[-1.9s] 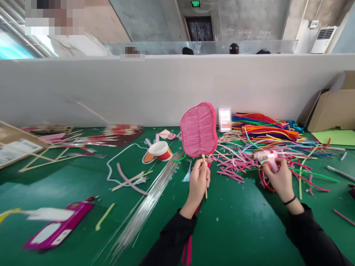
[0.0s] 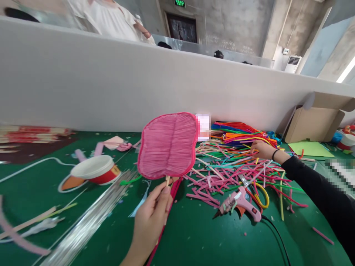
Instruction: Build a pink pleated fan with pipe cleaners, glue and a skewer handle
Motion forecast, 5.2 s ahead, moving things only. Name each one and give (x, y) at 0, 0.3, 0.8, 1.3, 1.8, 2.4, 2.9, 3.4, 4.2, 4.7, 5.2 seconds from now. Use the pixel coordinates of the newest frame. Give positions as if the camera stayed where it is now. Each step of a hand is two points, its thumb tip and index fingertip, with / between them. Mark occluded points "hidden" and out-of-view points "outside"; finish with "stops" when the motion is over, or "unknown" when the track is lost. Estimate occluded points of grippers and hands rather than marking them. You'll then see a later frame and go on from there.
pink pleated fan with skewer handle: (169, 146) (166, 147) (149, 140) (75, 137) (123, 133) (130, 136) (138, 137) (143, 139) (147, 139) (145, 139) (146, 142)
bent hot-pink pipe cleaner: hidden (249, 142) (249, 132) (167, 237) stops
bundle of multicolored pipe cleaners: (246, 138) (246, 138) (246, 138) (246, 138) (237, 135) (255, 128) (258, 128) (254, 133) (249, 125) (254, 133) (240, 140)
left hand: (171, 186)/(172, 184) (169, 186)/(171, 183) (156, 184)/(159, 182) (108, 183)/(120, 177) (133, 183)/(142, 177) (138, 182)/(146, 177) (144, 183)/(151, 178) (148, 182)/(153, 177) stops
right hand: (253, 157)/(250, 154) (253, 140)/(255, 141) (250, 111)/(251, 112) (176, 191)/(182, 184) (241, 142)/(243, 135) (246, 138)/(245, 132) (242, 136)/(245, 137) (234, 144)/(235, 134) (249, 126)/(250, 126) (243, 128)/(246, 128) (230, 134)/(234, 133)

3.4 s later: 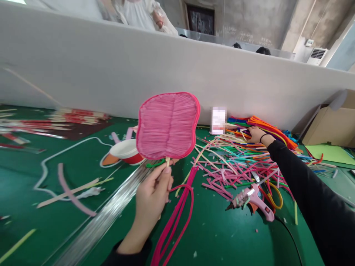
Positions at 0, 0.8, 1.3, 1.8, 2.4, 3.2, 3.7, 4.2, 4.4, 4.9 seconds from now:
pink pleated fan with skewer handle: (168, 127) (171, 127) (170, 128) (170, 131) (171, 129) (176, 131) (178, 130) (181, 131) stops
bundle of multicolored pipe cleaners: (271, 131) (266, 122) (271, 131) (255, 137) (251, 134) (271, 109) (261, 144) (272, 149) (272, 150) (268, 152)
small bunch of hot-pink pipe cleaners: hidden hidden hidden hidden hidden hidden hidden (250, 146) (243, 156) (247, 152)
left hand: (171, 167)/(174, 163) (170, 167)/(175, 163) (172, 167)/(175, 162) (171, 167)/(175, 162) (171, 167)/(175, 163) (175, 169)/(179, 163) (176, 168)/(180, 163) stops
right hand: (247, 140)/(248, 131) (265, 123)/(265, 123) (258, 125)/(261, 125) (244, 130)/(248, 129) (242, 130)/(243, 126) (255, 110)/(257, 103) (246, 150)/(243, 132) (250, 152)/(252, 146) (247, 161)/(247, 152) (256, 153)/(251, 148)

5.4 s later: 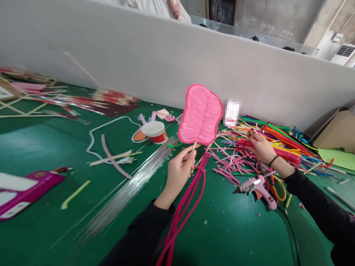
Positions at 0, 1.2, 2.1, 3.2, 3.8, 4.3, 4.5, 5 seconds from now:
pink pleated fan with skewer handle: (200, 115) (243, 118) (237, 110) (186, 77) (201, 100) (225, 128) stops
pink hot glue gun: (257, 185) (257, 185) (257, 185) (257, 185) (257, 185) (256, 184) (259, 183) (259, 179)
small bunch of hot-pink pipe cleaners: (250, 144) (240, 149) (239, 147) (202, 140) (179, 241) stops
left hand: (196, 151)/(198, 145) (236, 149)/(231, 146) (228, 141)/(225, 143) (182, 135)/(179, 136) (192, 136)/(205, 146) (217, 157)/(225, 173) (216, 159)/(222, 175) (216, 160)/(220, 174)
right hand: (246, 146)/(246, 141) (245, 154)/(243, 149) (244, 154)/(247, 147) (223, 149)/(225, 142) (195, 215)/(201, 205) (253, 193)/(261, 189) (261, 188)/(265, 189) (259, 185)/(264, 183)

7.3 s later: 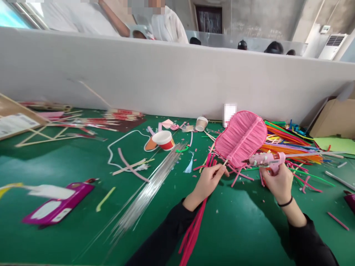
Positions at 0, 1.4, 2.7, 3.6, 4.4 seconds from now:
pink pleated fan with skewer handle: (241, 139) (250, 147) (251, 150) (251, 152) (253, 153)
pink hot glue gun: (270, 160) (264, 163) (275, 158) (282, 153) (292, 153)
left hand: (227, 166)/(228, 177) (233, 174)/(233, 185) (233, 174)/(233, 187) stops
right hand: (264, 165)/(269, 166) (264, 170)/(266, 173) (274, 164)/(276, 165) (281, 161)/(285, 154) (286, 157)/(292, 159)

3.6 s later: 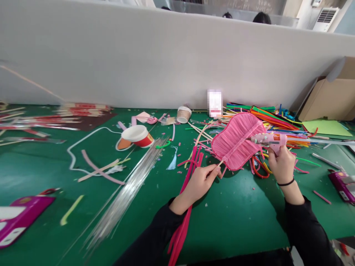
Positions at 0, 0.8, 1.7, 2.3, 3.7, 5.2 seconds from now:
pink pleated fan with skewer handle: (239, 141) (241, 142) (240, 140) (240, 141) (240, 143) (243, 148)
pink hot glue gun: (271, 140) (281, 139) (251, 150) (253, 149) (263, 142) (278, 136)
right hand: (270, 148)/(274, 140) (275, 143)/(281, 145) (252, 156)/(255, 151) (255, 155)/(257, 149) (265, 148)/(269, 144) (277, 143)/(283, 140)

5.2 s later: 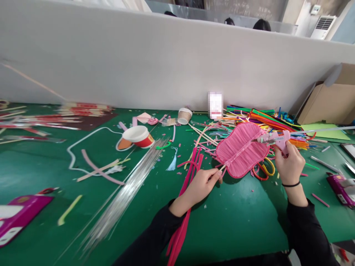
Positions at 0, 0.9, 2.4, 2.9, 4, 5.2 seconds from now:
pink hot glue gun: (277, 138) (279, 138) (281, 141) (286, 140) (294, 138) (253, 154)
right hand: (276, 145)/(281, 142) (273, 146)/(281, 143) (282, 148)/(284, 146) (286, 148)/(287, 146) (288, 145)/(296, 144) (253, 160)/(257, 162)

